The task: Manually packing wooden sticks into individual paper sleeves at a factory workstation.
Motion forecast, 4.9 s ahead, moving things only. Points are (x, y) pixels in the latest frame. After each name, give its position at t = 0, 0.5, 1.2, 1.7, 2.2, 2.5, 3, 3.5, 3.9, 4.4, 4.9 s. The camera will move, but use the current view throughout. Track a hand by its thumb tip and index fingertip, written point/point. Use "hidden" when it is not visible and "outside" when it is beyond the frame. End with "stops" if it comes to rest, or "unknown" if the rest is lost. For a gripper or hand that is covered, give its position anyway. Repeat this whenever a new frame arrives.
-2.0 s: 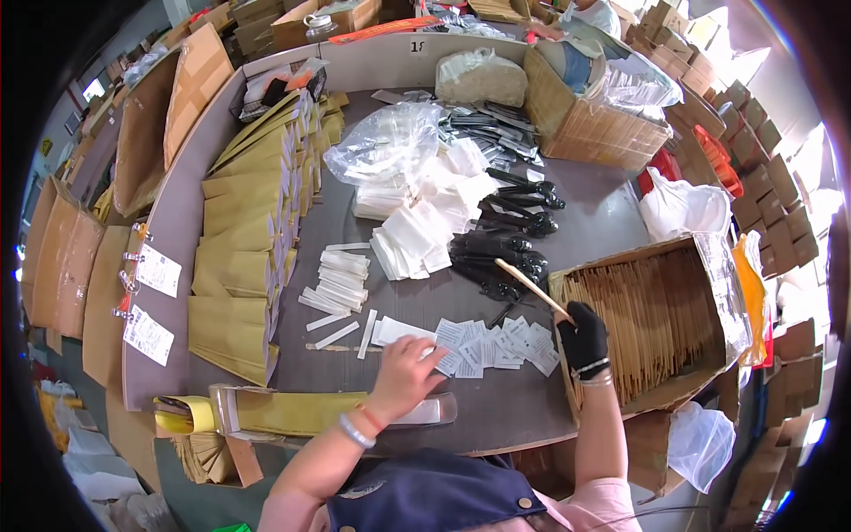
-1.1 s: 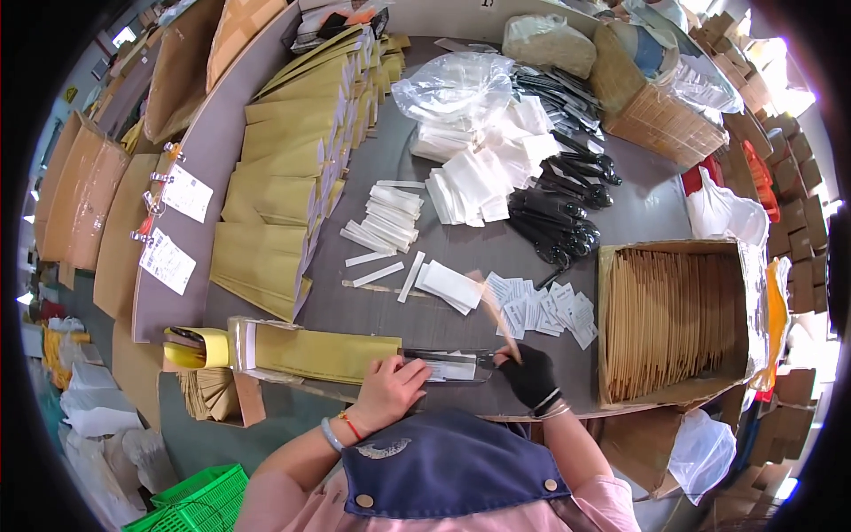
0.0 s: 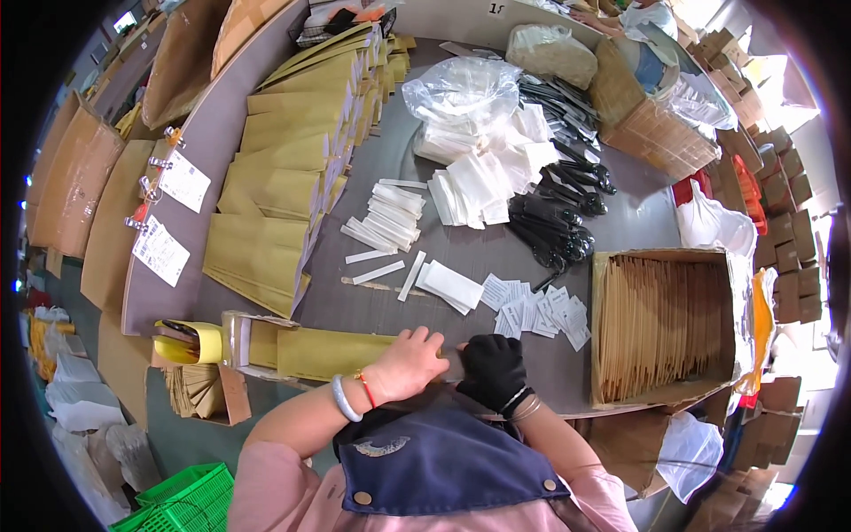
shiny metal insertion guide: (453, 364) (463, 348) (465, 362) (465, 362) (465, 362) (465, 362) (465, 362) (465, 362) (465, 362) (458, 357) (455, 359)
kraft paper sleeve: (348, 355) (258, 234) stops
kraft paper sleeve: hidden (315, 351) (315, 351) (315, 351) (315, 351) (315, 351) (315, 351) (315, 351) (338, 353) (349, 353) (314, 330)
pair of wooden chopsticks: hidden hidden hidden hidden (621, 271) (536, 235) (571, 250) (452, 353) hidden hidden hidden
black plastic spoon: hidden hidden hidden hidden hidden hidden (555, 275) (445, 356) hidden hidden hidden
folded white napkin: hidden hidden (451, 284) (454, 286) (468, 339) (453, 365) (453, 365) (446, 371) hidden hidden hidden
small printed paper slip: hidden hidden hidden hidden hidden hidden (483, 315) (434, 371) hidden hidden hidden
white wrapped toothpick: (411, 275) (411, 275) (414, 272) (452, 290) (469, 345) (453, 366) (453, 366) (448, 372) hidden hidden hidden
left hand: (428, 376)/(436, 369) (390, 351)/(365, 309) (414, 298)/(401, 285) (433, 286)/(435, 270) (440, 348)/(433, 336) (464, 342)/(472, 318) (476, 322)/(474, 309) (411, 395)/(418, 369) (419, 387)/(426, 345) (426, 379)/(448, 342) (401, 358)/(409, 354)
right hand: (458, 386)/(464, 348) (504, 380)/(521, 344) (511, 348)/(525, 323) (629, 350)/(635, 350) (615, 316)/(624, 310) (548, 272)/(564, 261) (574, 288)/(587, 275) (484, 375)/(488, 350) (454, 372)/(444, 362) (458, 368)/(466, 352) (476, 382)/(492, 343)

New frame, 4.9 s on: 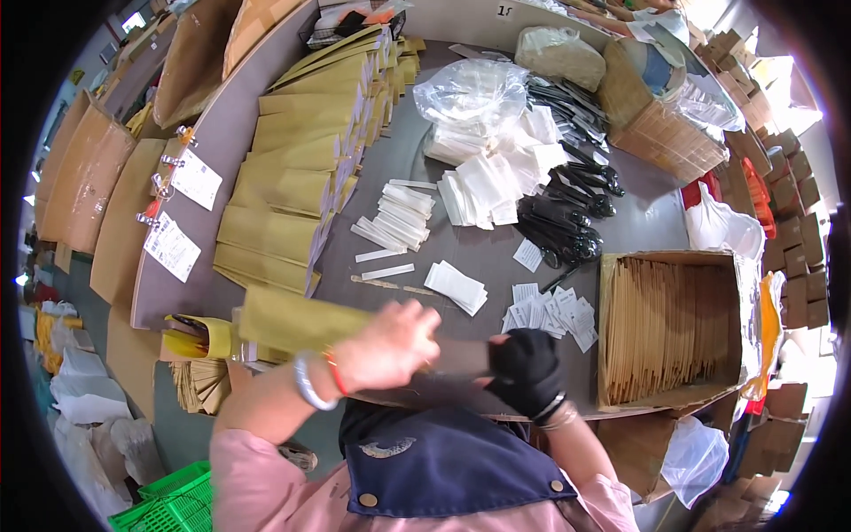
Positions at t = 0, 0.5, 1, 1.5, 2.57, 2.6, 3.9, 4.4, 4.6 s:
kraft paper sleeve: (322, 327) (268, 228) stops
pair of wooden chopsticks: hidden hidden hidden hidden (528, 225) (527, 224) (503, 324) (465, 338) (460, 337)
black plastic spoon: hidden hidden hidden hidden hidden hidden (485, 346) (460, 356) (455, 355)
folded white napkin: hidden (457, 287) (457, 287) (461, 289) (444, 361) stops
small printed paper slip: (528, 255) (528, 255) (528, 255) (528, 255) (513, 274) (513, 277) (443, 358) (436, 361) (433, 364)
white wrapped toothpick: (387, 271) (387, 271) (387, 271) (448, 288) (440, 372) stops
left hand: (409, 357)/(416, 353) (406, 361)/(375, 317) (394, 303)/(383, 274) (438, 286)/(440, 276) (499, 288)/(508, 272) (499, 288)/(507, 272) (428, 372)/(430, 358) (422, 378)/(424, 369) (420, 379)/(420, 374)
right hand: (483, 383)/(500, 343) (501, 386)/(518, 350) (484, 358)/(498, 325) (638, 358)/(643, 359) (547, 268)/(556, 259) (544, 270)/(554, 259) (516, 371)/(526, 350) (495, 374)/(503, 353) (501, 363)/(500, 348)

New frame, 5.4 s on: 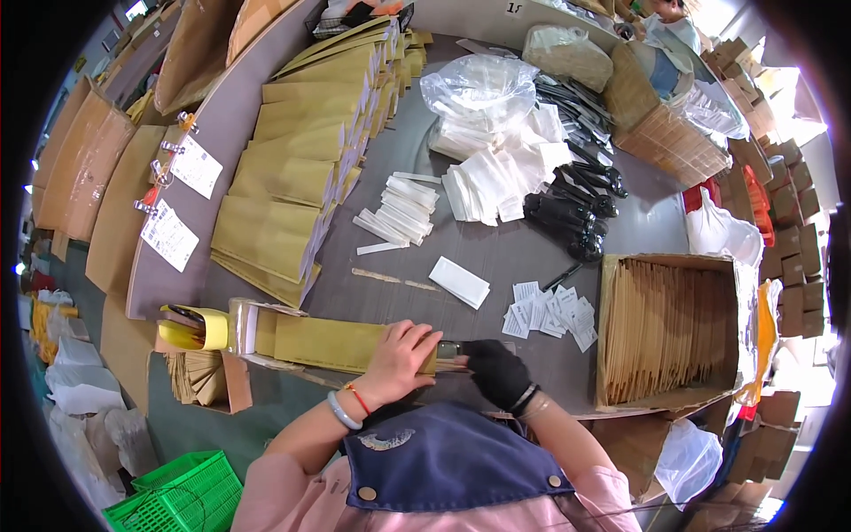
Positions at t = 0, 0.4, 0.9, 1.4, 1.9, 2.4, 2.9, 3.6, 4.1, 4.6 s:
shiny metal insertion guide: (451, 356) (456, 360) (467, 346) (428, 358) (456, 362) stops
kraft paper sleeve: (346, 344) (354, 346) (263, 223) stops
pair of wooden chopsticks: hidden hidden hidden hidden hidden hidden hidden (551, 230) (603, 249) (508, 300)
black plastic spoon: hidden hidden hidden hidden hidden hidden hidden hidden (539, 270) (449, 356)
folded white napkin: (459, 282) (459, 282) (459, 282) (459, 282) (459, 282) (463, 282) (460, 361) (461, 366) (461, 366) (446, 364)
small printed paper slip: hidden hidden hidden hidden hidden hidden hidden (518, 318) (466, 340) (442, 363)
white wrapped toothpick: (382, 247) (382, 247) (382, 247) (382, 247) (397, 258) (461, 274) (466, 362) hidden hidden hidden
left hand: (428, 378)/(435, 336) (430, 373)/(446, 355) (387, 335)/(366, 290) (407, 351)/(379, 303) (387, 263)/(385, 262) (439, 286)/(441, 268) (446, 363)/(447, 340) (500, 330)/(511, 292) (458, 358)/(474, 313) (415, 394)/(429, 373)
right hand: (476, 368)/(467, 356) (456, 376)/(464, 346) (505, 377)/(523, 342) (443, 383)/(449, 345) (632, 350)/(641, 348) (629, 357)/(633, 358) (643, 354)/(649, 351) (577, 259)/(585, 246) (588, 297)/(586, 298) (519, 350)/(521, 345)

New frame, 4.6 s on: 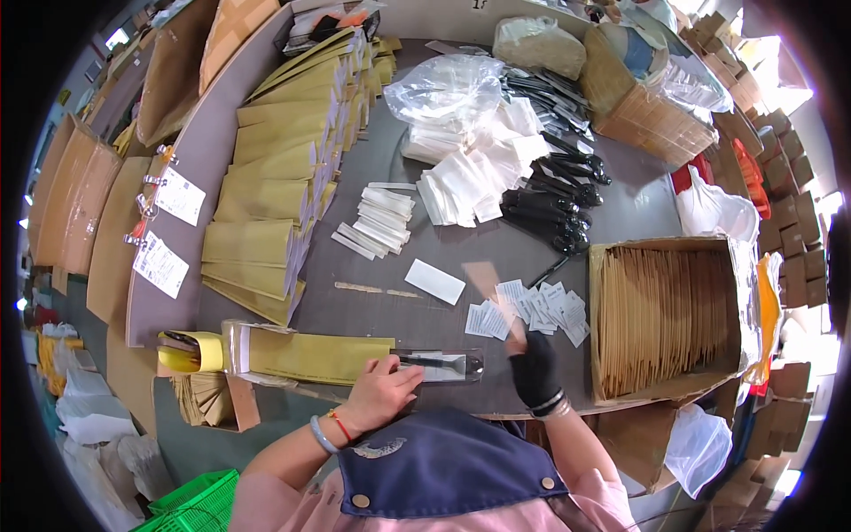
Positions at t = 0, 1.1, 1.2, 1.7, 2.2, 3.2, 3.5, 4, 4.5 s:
shiny metal insertion guide: (444, 366) (448, 370) (450, 366) (461, 346) (425, 360) (468, 361) stops
kraft paper sleeve: (320, 359) (344, 362) (325, 359) (248, 245) stops
pair of wooden chopsticks: hidden hidden hidden hidden hidden hidden hidden (644, 254) (513, 224)
folded white napkin: (435, 281) (435, 281) (435, 281) (435, 281) (435, 281) (435, 281) (435, 290) (440, 363) (442, 365)
white wrapped toothpick: hidden hidden hidden hidden hidden (429, 276) (436, 288) (441, 368) hidden
left hand: (410, 400)/(422, 379) (426, 381)/(436, 367) (423, 376)/(424, 371) (404, 360)/(376, 319) (406, 355)/(380, 307) (429, 291)/(430, 280) (424, 295)/(426, 276) (435, 376)/(434, 354) (474, 335)/(477, 311)
right hand: (510, 350)/(512, 345) (453, 387)/(458, 354) (461, 388)/(466, 351) (504, 379)/(518, 343) (441, 380)/(447, 340) (630, 313)/(650, 309) (642, 337)/(649, 336) (645, 312)/(648, 301) (548, 250)/(554, 244)

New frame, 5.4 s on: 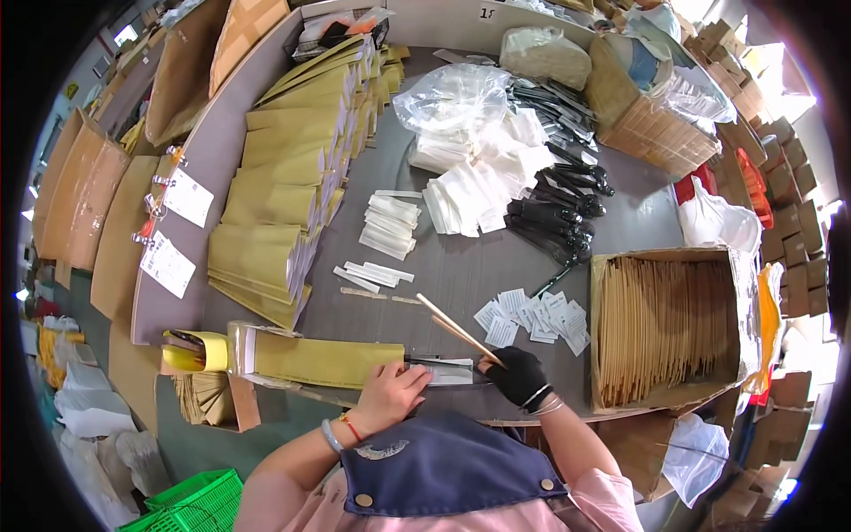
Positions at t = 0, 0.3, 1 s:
kraft paper sleeve: (327, 362) (320, 359) (354, 362)
pair of wooden chopsticks: (459, 330) (462, 367) hidden
left hand: (417, 400)/(428, 378) (400, 392)/(397, 353) (436, 385)/(446, 345)
right hand: (486, 365)/(490, 360) (504, 376)/(495, 357) (453, 380)/(458, 361)

